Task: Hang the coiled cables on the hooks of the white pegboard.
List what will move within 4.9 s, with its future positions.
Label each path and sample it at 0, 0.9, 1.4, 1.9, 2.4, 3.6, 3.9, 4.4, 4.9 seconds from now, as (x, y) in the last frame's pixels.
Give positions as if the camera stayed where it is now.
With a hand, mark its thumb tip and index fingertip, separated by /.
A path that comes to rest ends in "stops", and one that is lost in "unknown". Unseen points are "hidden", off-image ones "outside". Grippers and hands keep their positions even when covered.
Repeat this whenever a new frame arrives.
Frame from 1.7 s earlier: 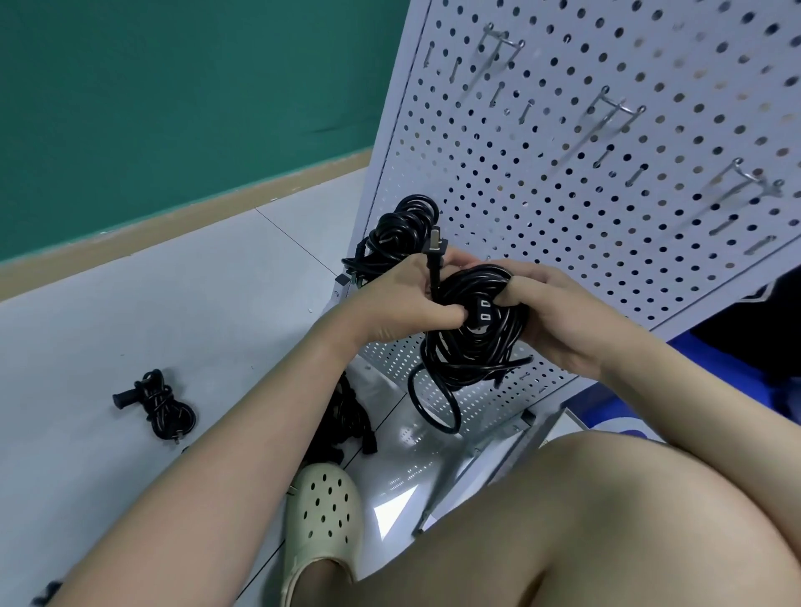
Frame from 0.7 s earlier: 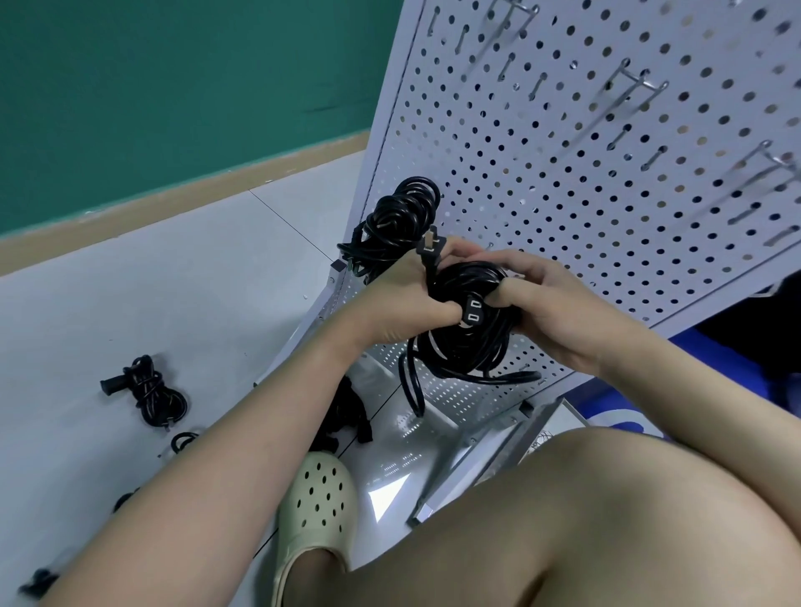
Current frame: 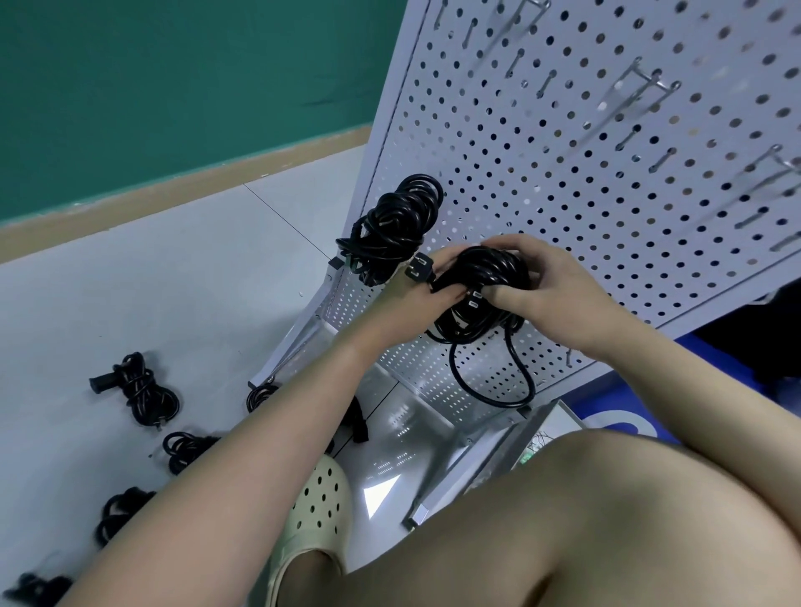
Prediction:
large black coiled cable with loose loop: (478, 294) (464, 290) (470, 283) (446, 296) (470, 291) stops
large black bundled cable: (190, 451) (190, 451) (190, 451) (190, 451) (190, 451) (262, 426) (465, 378) (651, 349) (644, 353)
left hand: (459, 285)/(473, 257) (453, 329)/(434, 263) (453, 328)/(455, 275) (406, 339)/(422, 289) (135, 454)/(121, 439) (293, 340)/(264, 333) (470, 297)/(443, 250) (627, 369)/(598, 308) (608, 361)/(607, 335)
right hand: (488, 291)/(482, 247) (472, 298)/(493, 249) (466, 313)/(499, 253) (456, 316)/(466, 252) (224, 445)/(232, 418) (248, 420)/(232, 388) (440, 385)/(420, 321) (639, 361)/(602, 301) (628, 346)/(610, 324)

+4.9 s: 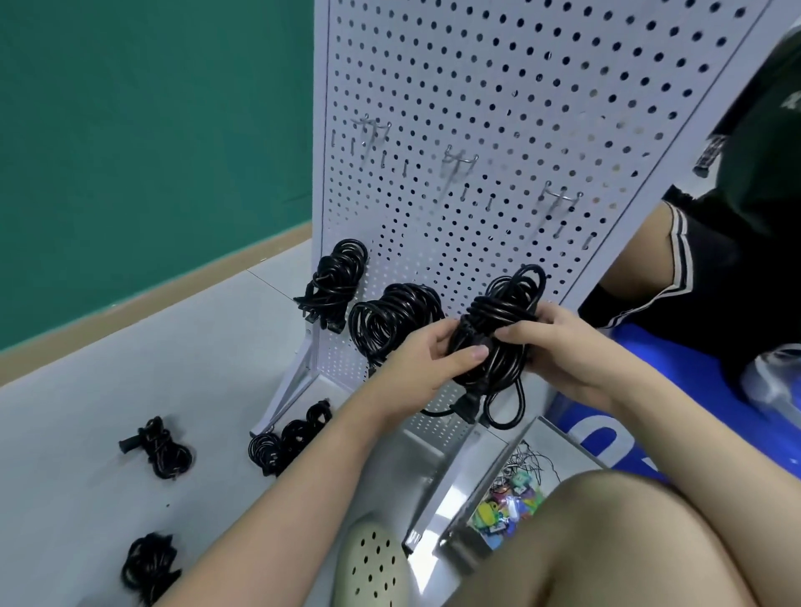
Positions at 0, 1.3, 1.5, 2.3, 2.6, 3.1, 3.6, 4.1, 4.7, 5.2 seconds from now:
large black bundled cable: (498, 338) (466, 358) (468, 359) (462, 354) (464, 357) (472, 351) (477, 344) (441, 340) stops
small black coiled power cord: (150, 566) (150, 566) (150, 566) (150, 566) (150, 566) (150, 566) (150, 566) (150, 566) (150, 566) (38, 542)
left hand: (480, 350)/(486, 332) (452, 382)/(464, 351) (461, 370)/(468, 347) (448, 365)/(453, 335) (453, 369)/(460, 345) (464, 368)/(466, 337) (462, 363)/(460, 330) (332, 343)/(338, 317) (81, 586)/(63, 602) (138, 526)/(132, 528)
right hand: (493, 336)/(485, 323) (467, 364)/(463, 340) (470, 364)/(463, 341) (462, 363)/(455, 339) (466, 365)/(460, 344) (472, 367)/(471, 341) (481, 371)/(490, 337) (355, 362)/(367, 328) (161, 551)/(179, 537) (145, 533)/(153, 535)

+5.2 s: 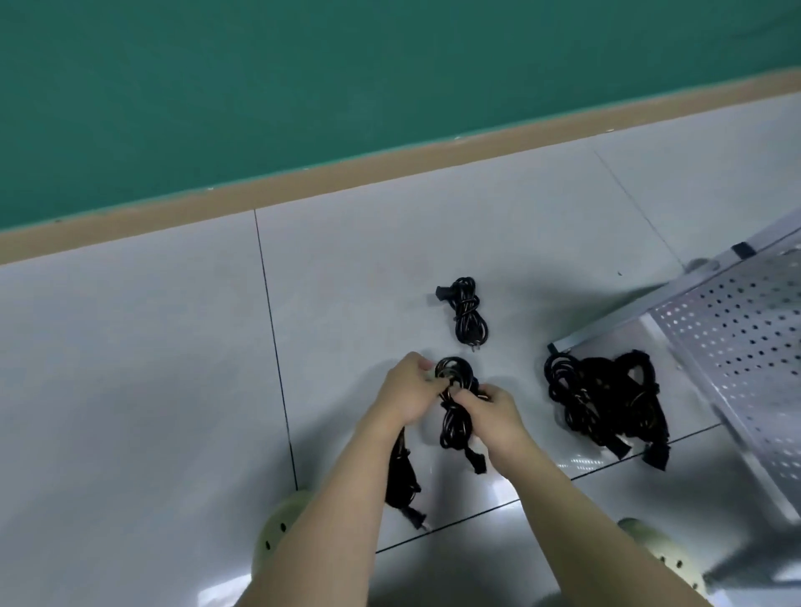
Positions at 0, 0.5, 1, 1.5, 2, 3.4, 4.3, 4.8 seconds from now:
small black coiled power cord: (457, 400) outside hidden hidden hidden hidden hidden hidden
left hand: (445, 379)/(433, 373) outside unknown
right hand: (451, 391)/(454, 395) outside unknown

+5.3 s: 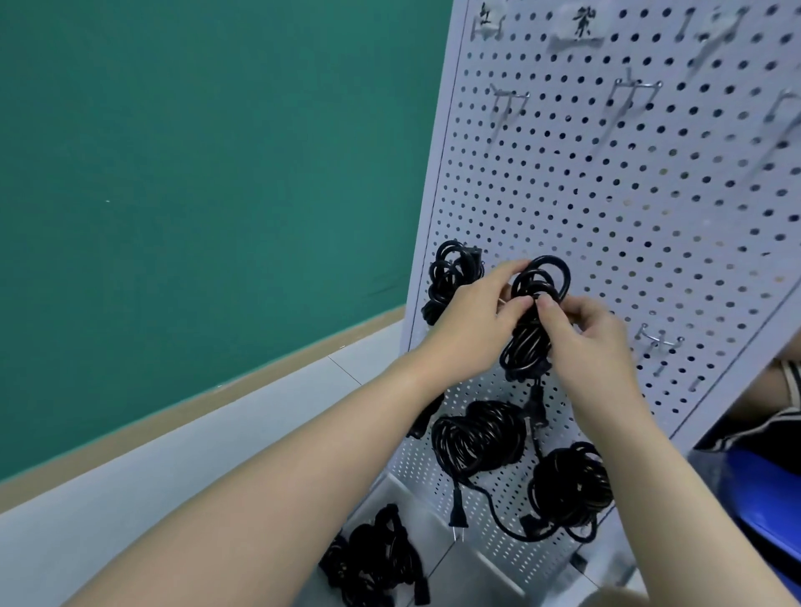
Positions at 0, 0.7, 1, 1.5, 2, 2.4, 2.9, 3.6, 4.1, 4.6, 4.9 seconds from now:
black bundled power cord: (533, 319) (549, 304) stops
short black cord with protruding connector: (242, 538) (242, 538) (242, 538) (242, 538) (244, 532) (274, 486) (310, 352) (606, 381) (652, 379) stops
left hand: (525, 293)/(527, 256) (499, 316)/(502, 280) (350, 335)/(358, 328) (186, 538)/(188, 542) (254, 536)/(250, 539) (272, 495)/(272, 486) (267, 407)/(278, 357) (564, 326)/(540, 360) (645, 354)/(651, 348) (639, 343)/(644, 325) (628, 348)/(645, 339)
right hand: (547, 289)/(538, 297) (562, 304)/(571, 299) (374, 367)/(375, 363) (292, 507)/(288, 507) (283, 533)/(283, 534) (277, 474)/(274, 477) (317, 338)/(347, 319) (641, 426)/(627, 362) (669, 388)/(647, 361) (661, 374)/(646, 374) (652, 375)/(639, 362)

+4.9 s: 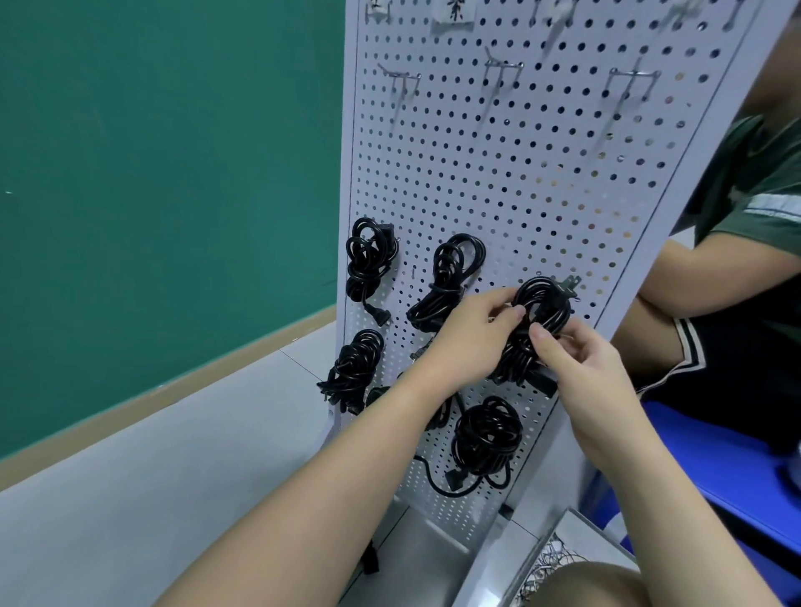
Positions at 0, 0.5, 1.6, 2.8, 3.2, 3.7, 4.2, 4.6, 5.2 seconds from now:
short black cord with protruding connector: (533, 328) (540, 321) hidden (516, 321) stops
black looped power cord: hidden hidden (281, 541) (218, 319) (325, 128) (375, 64) (386, 78) (382, 91) (382, 91)
left hand: (516, 304)/(533, 296) (516, 316)/(527, 300) (262, 552)/(268, 545) (196, 291)/(214, 296) (304, 128)/(303, 119) (356, 78)/(354, 21) (373, 108)/(370, 48) (303, 168)/(300, 130) (180, 438)/(185, 432)
right hand: (535, 327)/(528, 317) (538, 340)/(558, 333) (288, 564)/(292, 543) (207, 344)/(194, 336) (307, 154)/(305, 159) (360, 81)/(366, 90) (376, 115)/(382, 118) (372, 176)/(404, 173) (250, 520)/(253, 537)

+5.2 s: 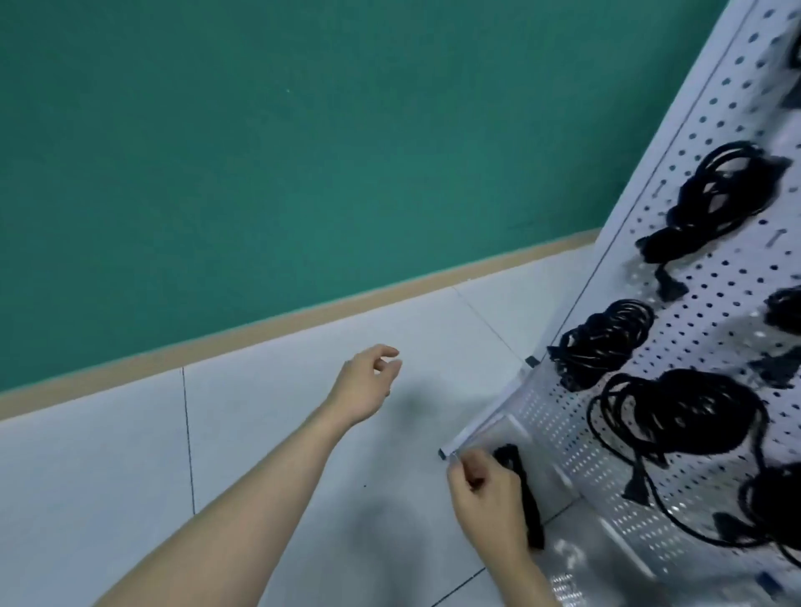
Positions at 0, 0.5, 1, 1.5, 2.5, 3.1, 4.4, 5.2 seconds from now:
black coiled power cord: hidden (474, 468) (474, 457) (455, 370) outside outside hidden hidden
slim black bundled cord: (522, 492) (522, 492) (522, 492) (522, 492) hidden hidden (504, 487) (458, 466)
left hand: (397, 362)/(398, 357) (432, 448)/(437, 457) (466, 451)/(463, 458) (445, 350)/(453, 355) outside outside (460, 482)/(463, 478) (466, 462)/(466, 459)
right hand: (453, 465)/(459, 485) (478, 494)/(488, 483) (460, 462)/(476, 455) (461, 359)/(476, 344) outside outside (513, 483)/(514, 476) (455, 452)/(453, 452)

